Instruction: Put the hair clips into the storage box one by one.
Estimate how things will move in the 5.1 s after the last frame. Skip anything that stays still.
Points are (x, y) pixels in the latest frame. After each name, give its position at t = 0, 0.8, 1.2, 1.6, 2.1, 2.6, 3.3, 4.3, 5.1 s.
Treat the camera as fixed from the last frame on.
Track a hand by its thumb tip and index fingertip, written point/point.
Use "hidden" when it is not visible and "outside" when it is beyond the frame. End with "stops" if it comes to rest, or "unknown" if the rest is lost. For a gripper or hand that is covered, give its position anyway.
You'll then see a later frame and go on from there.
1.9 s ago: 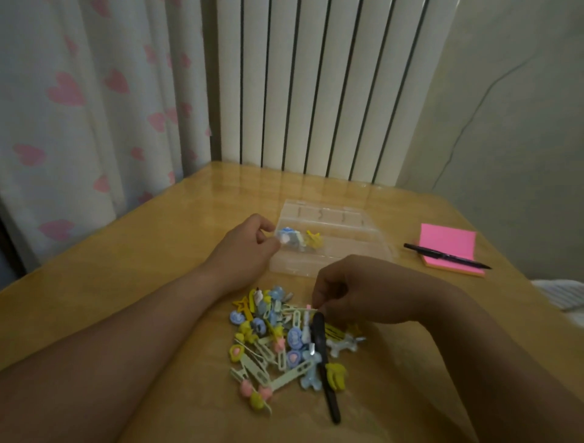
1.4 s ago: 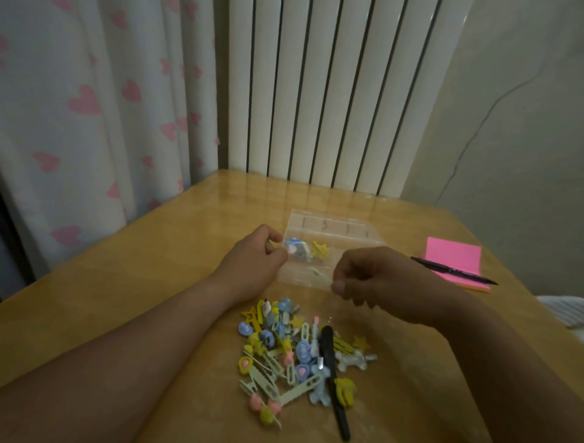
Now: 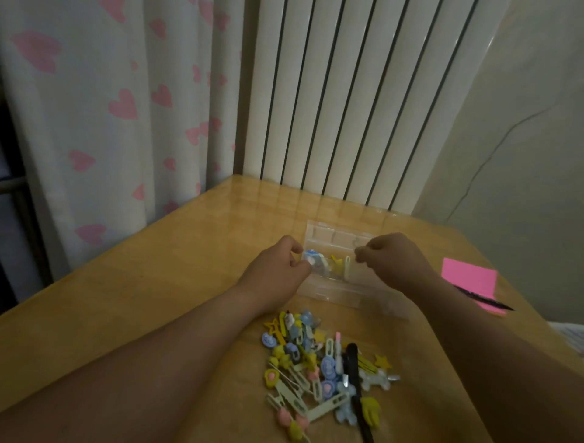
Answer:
yellow ridged hair clip: (367, 364) (366, 363) (374, 332) (353, 242) (341, 267) stops
yellow star hair clip: (382, 363) (382, 363) (382, 363) (382, 363) (382, 363) (382, 363) (374, 350) hidden hidden
right hand: (358, 251)/(359, 263) (360, 361)/(364, 357) (374, 325)/(383, 336) (354, 240)/(357, 248) (353, 243)/(359, 257) (358, 332)/(352, 331) (379, 354)/(376, 345) (361, 244)/(354, 246) (338, 350)/(333, 340)

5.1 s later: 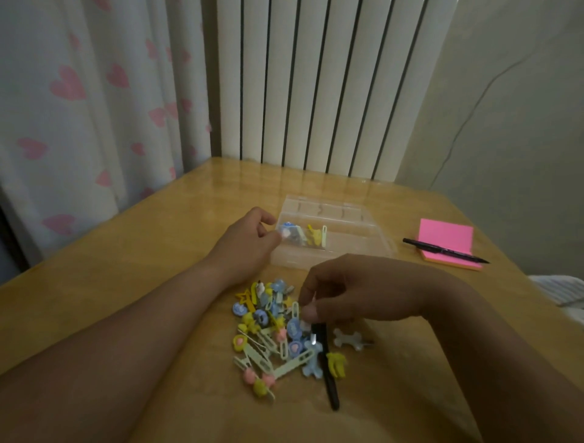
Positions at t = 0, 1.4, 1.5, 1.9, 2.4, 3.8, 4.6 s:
white hair clip: (306, 322) (342, 206) (340, 213) (331, 239) hidden (328, 236) (328, 236)
light blue star hair clip: (279, 286) (279, 286) (279, 286) (279, 286) (279, 286) (339, 239) hidden
right hand: (303, 311)/(301, 303) (346, 209)/(349, 211) (339, 216)/(345, 217) (336, 237)/(341, 238) (314, 248)/(314, 252) (342, 240)/(346, 234) (299, 274)/(287, 268)

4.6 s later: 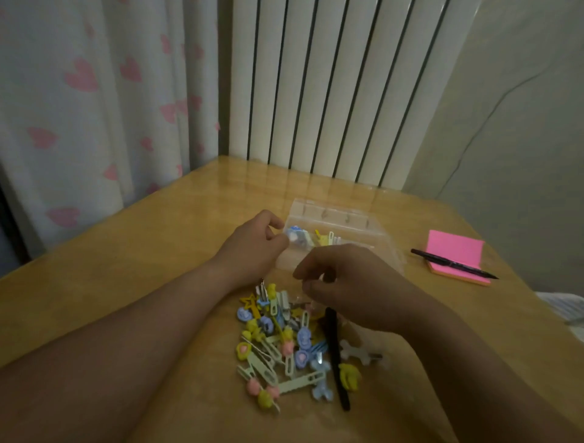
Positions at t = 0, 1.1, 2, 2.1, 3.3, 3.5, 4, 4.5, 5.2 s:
pale blue metal hair clip: (297, 305) (365, 217) (350, 247) stops
small silver hair clip: hidden (300, 304) (300, 304) (300, 304) (351, 231) (359, 220) (345, 243) hidden hidden
right hand: (307, 282)/(294, 275) (361, 208)/(365, 209) (354, 220)/(351, 221) (357, 216)/(353, 217) (309, 257)/(309, 266) (358, 204)/(355, 212) (346, 229)/(345, 235) (330, 236)/(327, 241) (306, 283)/(312, 291)

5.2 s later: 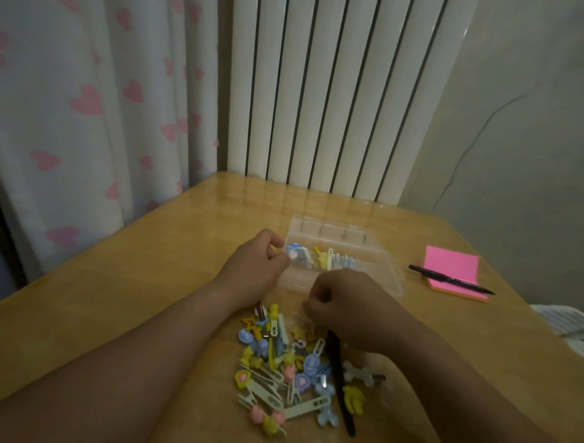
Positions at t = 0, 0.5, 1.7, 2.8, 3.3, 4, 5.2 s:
pale green hair clip with yellow ornament: (274, 320) (274, 320) (274, 320) (285, 318) (360, 219) (367, 265) (362, 271)
left hand: (287, 251)/(284, 244) (287, 252)/(284, 245) (289, 251)/(284, 244) (286, 248)/(281, 242) (293, 249)/(283, 242) (292, 249)/(284, 243) (276, 240)/(279, 241)
right hand: (308, 302)/(313, 311) (306, 317)/(316, 322) (350, 240)/(346, 242) (295, 313)/(280, 309) (357, 228)/(359, 227) (365, 262)/(373, 260) (284, 316)/(286, 306)

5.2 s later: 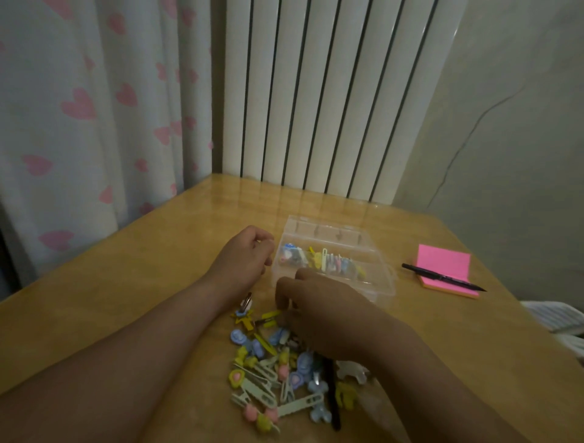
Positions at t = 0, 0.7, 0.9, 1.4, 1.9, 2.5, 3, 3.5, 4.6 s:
yellow curved hair clip: (270, 319) (316, 251) (370, 236) (364, 266) (361, 271) stops
pale green straight hair clip: (285, 336) (285, 336) (285, 336) (285, 336) (285, 336) (282, 337) (293, 281) (373, 250) (367, 267)
left hand: (269, 241)/(273, 242) (277, 242)/(275, 240) (286, 250)/(277, 242) (285, 252)/(277, 243) (285, 248)/(278, 243) (279, 251)/(277, 244) (278, 250)/(278, 243) (278, 249)/(277, 243) (273, 246)/(275, 242)
right hand: (278, 316)/(280, 305) (320, 257)/(320, 255) (370, 234)/(372, 237) (369, 259)/(372, 254) (354, 240)/(346, 240) (286, 335)/(271, 333) (293, 285)/(298, 285) (365, 234)/(369, 234) (313, 304)/(307, 304)

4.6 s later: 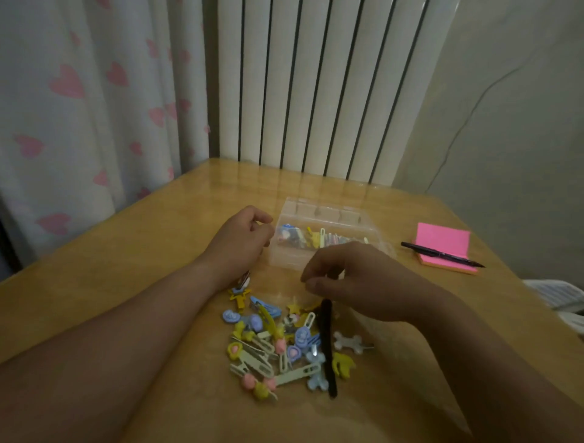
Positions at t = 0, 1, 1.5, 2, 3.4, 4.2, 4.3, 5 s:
small yellow hair clip: (312, 308) (360, 218) (359, 245) (357, 250) hidden hidden hidden hidden
silver alligator hair clip with ornament: (242, 284) (242, 284) (242, 284) (242, 284) (367, 239) hidden hidden (372, 247)
long blue hair clip: (266, 307) (266, 307) (266, 307) (266, 307) (266, 307) (266, 307) (266, 307) (272, 286)
left hand: (270, 225)/(272, 221) (276, 228)/(275, 223) (278, 227)/(275, 223) (242, 205)/(249, 208) (279, 229)/(274, 223) (280, 232)/(274, 224) (278, 233)/(272, 224) (281, 229)/(275, 223)
right hand: (310, 280)/(304, 280) (361, 206)/(361, 201) (358, 232)/(356, 233) (261, 265)/(241, 254) (362, 229)/(364, 227) (293, 254)/(293, 255) (277, 276)/(275, 275) (277, 296)/(275, 284)

